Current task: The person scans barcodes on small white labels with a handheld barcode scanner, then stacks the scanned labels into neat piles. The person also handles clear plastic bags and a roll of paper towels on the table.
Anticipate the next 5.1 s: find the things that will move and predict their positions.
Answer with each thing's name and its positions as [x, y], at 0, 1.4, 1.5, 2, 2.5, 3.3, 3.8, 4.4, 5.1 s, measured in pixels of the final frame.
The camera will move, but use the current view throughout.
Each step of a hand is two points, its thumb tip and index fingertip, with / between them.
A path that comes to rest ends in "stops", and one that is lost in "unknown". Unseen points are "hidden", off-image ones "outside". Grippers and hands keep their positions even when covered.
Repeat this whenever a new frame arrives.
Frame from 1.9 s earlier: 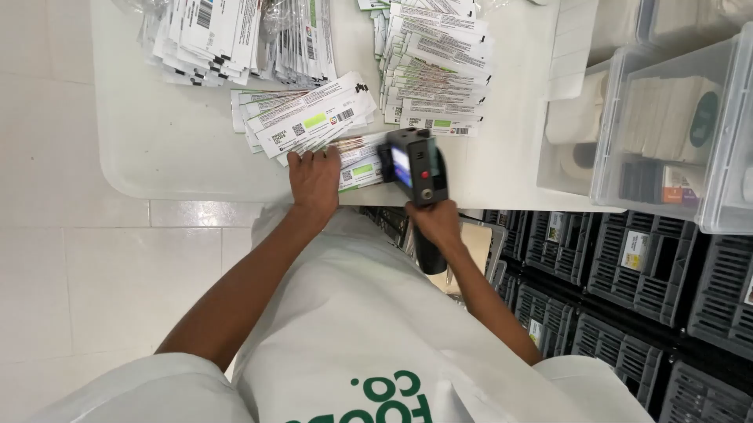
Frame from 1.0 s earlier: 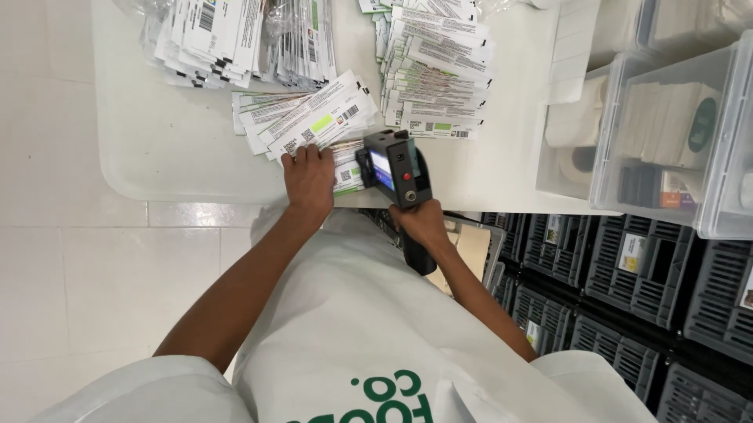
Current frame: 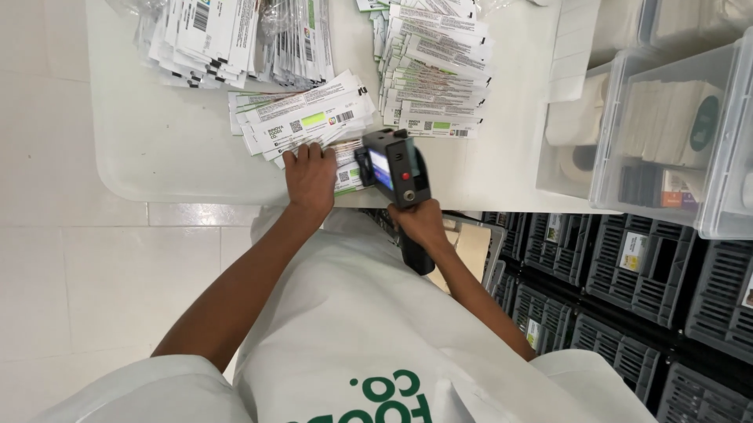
black handheld scanner: [398, 172] [396, 168] [399, 167] [397, 169] [395, 169] [428, 162] [431, 162] [403, 169] [400, 171]
white barcode label: hidden hidden hidden hidden [348, 170] [328, 123] hidden hidden hidden
white barcode label: hidden hidden hidden hidden hidden [353, 167] [327, 124] hidden hidden
left hand: [329, 176]/[326, 165] [328, 168]/[324, 154] [326, 170]/[324, 160] [328, 172]/[326, 160] [326, 168]/[325, 160] [302, 144]/[300, 129] [302, 146]/[299, 132] [326, 166]/[316, 144] [324, 174]/[323, 159]
right hand: [391, 209]/[394, 220] [391, 208]/[393, 216] [389, 206]/[394, 214] [391, 208]/[395, 219] [390, 209]/[395, 217] [412, 201]/[416, 211] [411, 200]/[417, 210] [395, 206]/[399, 218] [395, 209]/[399, 222]

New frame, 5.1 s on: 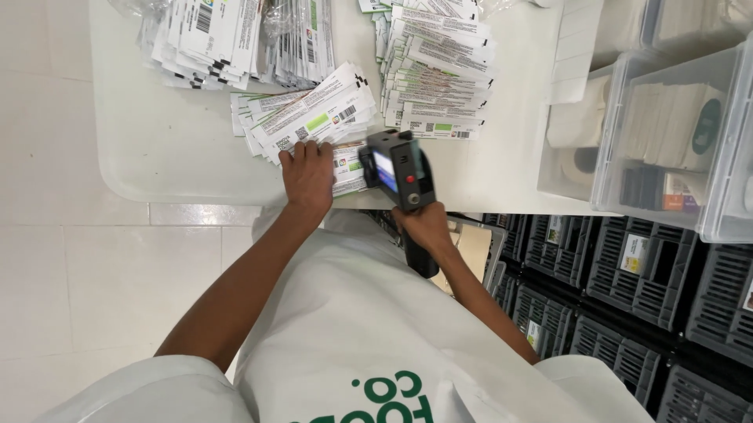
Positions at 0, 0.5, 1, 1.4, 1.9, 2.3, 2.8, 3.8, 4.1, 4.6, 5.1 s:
black handheld scanner: [401, 174] [450, 168] [462, 170] [465, 173] [401, 170] [404, 170] [411, 172] [425, 173] [398, 176] [407, 181] [437, 180]
white barcode label: hidden [366, 163] [356, 150] [341, 123] [316, 116] hidden hidden hidden hidden hidden hidden
white barcode label: hidden hidden hidden hidden hidden [349, 166] [332, 120] hidden hidden hidden hidden
white barcode label: hidden hidden hidden hidden hidden hidden hidden [346, 138] [327, 121] hidden hidden
white barcode label: hidden hidden hidden hidden hidden hidden hidden [354, 172] [354, 172] [292, 90] hidden
left hand: [325, 175]/[323, 160] [336, 173]/[331, 171] [347, 161]/[356, 135] [358, 153]/[357, 145] [334, 165]/[332, 158] [334, 162]/[328, 147] [325, 156]/[323, 142] [314, 154]/[313, 139] [327, 180]/[324, 169] [296, 129]/[294, 119] [365, 193]/[366, 143]
right hand: [396, 212]/[399, 224] [423, 207]/[428, 213] [437, 207]/[437, 210] [435, 208]/[435, 212] [394, 209]/[397, 218] [393, 211]/[398, 217] [402, 212]/[404, 220] [411, 206]/[413, 214] [395, 209]/[402, 218] [401, 215]/[407, 215] [419, 212]/[420, 217]

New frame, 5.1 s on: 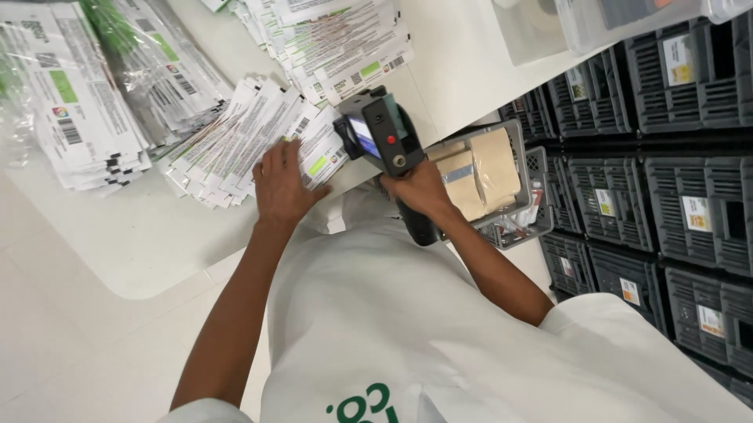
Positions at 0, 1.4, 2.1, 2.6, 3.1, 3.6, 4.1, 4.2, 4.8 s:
black handheld scanner: [382, 136] [433, 111] [382, 117] [373, 123] [360, 138] [357, 146] [355, 144] [368, 126] [376, 121]
fanned bunch of white labels: [238, 143] [287, 62] [180, 217] stops
left hand: [327, 187]/[298, 142] [300, 91]/[277, 58] [234, 194]/[180, 185] [308, 183]/[302, 184] [304, 189]/[299, 187] [308, 191]/[300, 189] [303, 191]/[295, 189] [300, 187]/[295, 188] [272, 184]/[264, 181]
right hand: [381, 178]/[388, 180] [416, 152]/[422, 160] [383, 161]/[391, 167] [380, 164]/[394, 159] [372, 176]/[385, 174] [372, 180]/[387, 184] [368, 180]/[384, 185] [380, 164]/[394, 172] [385, 164]/[396, 173]

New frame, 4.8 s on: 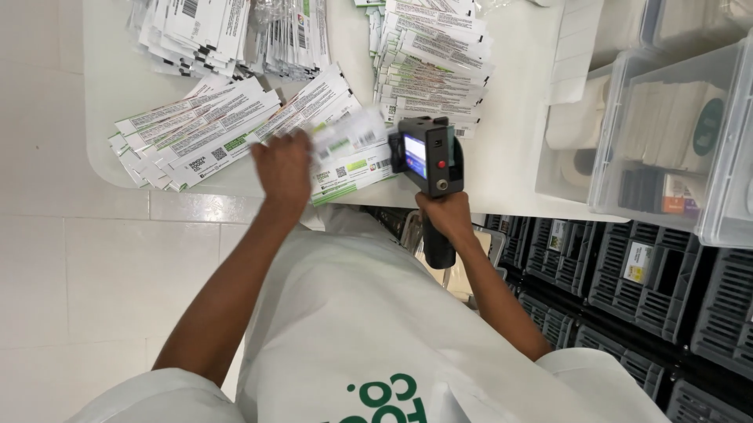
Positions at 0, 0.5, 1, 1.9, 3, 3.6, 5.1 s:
black handheld scanner: [429, 161] [428, 158] [427, 157] [410, 162] [425, 157] [426, 161] [426, 163]
white barcode label: [337, 139] [307, 114] hidden hidden hidden hidden hidden
white barcode label: [354, 168] [342, 142] [308, 114] hidden hidden hidden hidden
white barcode label: hidden [355, 168] [340, 143] hidden hidden hidden hidden
left hand: [304, 157]/[301, 151] [310, 160]/[311, 156] [309, 161]/[308, 161] [327, 175]/[324, 169] [317, 174]/[321, 173] [301, 149]/[304, 152] [308, 158]/[306, 148]

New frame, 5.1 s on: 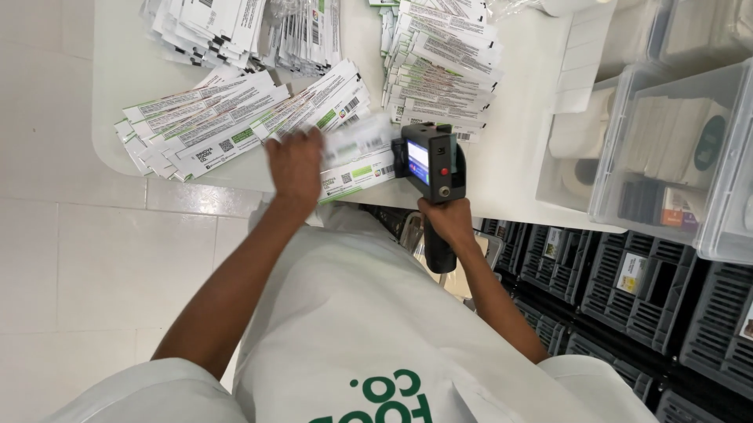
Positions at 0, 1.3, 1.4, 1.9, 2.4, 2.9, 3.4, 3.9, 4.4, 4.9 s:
black handheld scanner: [432, 167] [400, 174] [418, 168] [419, 169] [417, 170] [415, 167] [411, 168] [407, 168] stops
left hand: [314, 156]/[313, 146] [333, 184]/[329, 174] [335, 181]/[334, 177] [337, 179]/[337, 180] [328, 178]/[330, 176] [331, 171]/[336, 173] [329, 169]/[332, 170] [331, 165]/[334, 163] [329, 178]/[331, 172] [329, 177]/[330, 173]
right hand: [419, 205]/[423, 212] [394, 209]/[400, 221] [408, 206]/[416, 216] [408, 205]/[420, 211] [410, 207]/[416, 220] [407, 202]/[416, 213] [403, 204]/[412, 211] [400, 205]/[409, 213] stops

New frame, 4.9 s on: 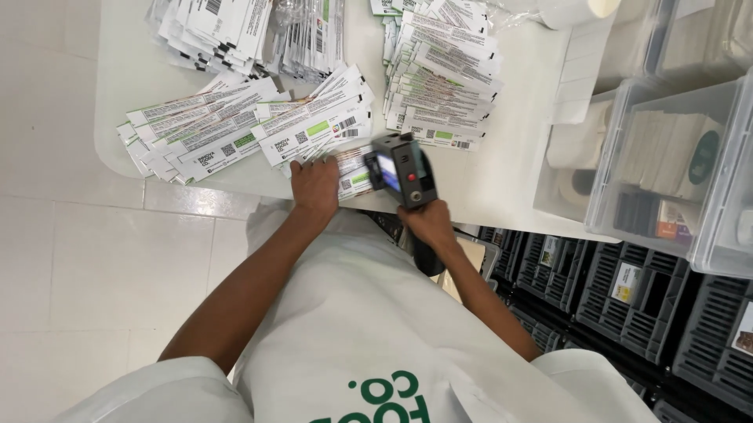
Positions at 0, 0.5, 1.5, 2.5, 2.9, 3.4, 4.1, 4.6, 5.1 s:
black handheld scanner: [402, 174] [404, 174] [399, 175] [394, 175] [438, 167] [411, 172] [393, 179] [403, 178] [435, 172]
white barcode label: hidden hidden hidden [348, 178] [315, 102] [301, 98] stops
white barcode label: hidden hidden hidden hidden hidden hidden hidden [352, 175] [344, 145]
left hand: [329, 182]/[330, 179] [326, 181]/[331, 176] [326, 174]/[330, 172] [326, 169]/[326, 167] [307, 143]/[305, 134] [333, 180]/[329, 169] [329, 175]/[328, 173] [340, 184]/[327, 164] [305, 153]/[309, 151]
right hand: [398, 209]/[405, 221] [399, 212]/[405, 221] [394, 212]/[401, 222] [389, 213]/[396, 221] [423, 206]/[428, 215] [399, 211]/[410, 212] [387, 217]/[396, 218] [391, 214]/[399, 228] [418, 212]/[424, 219]

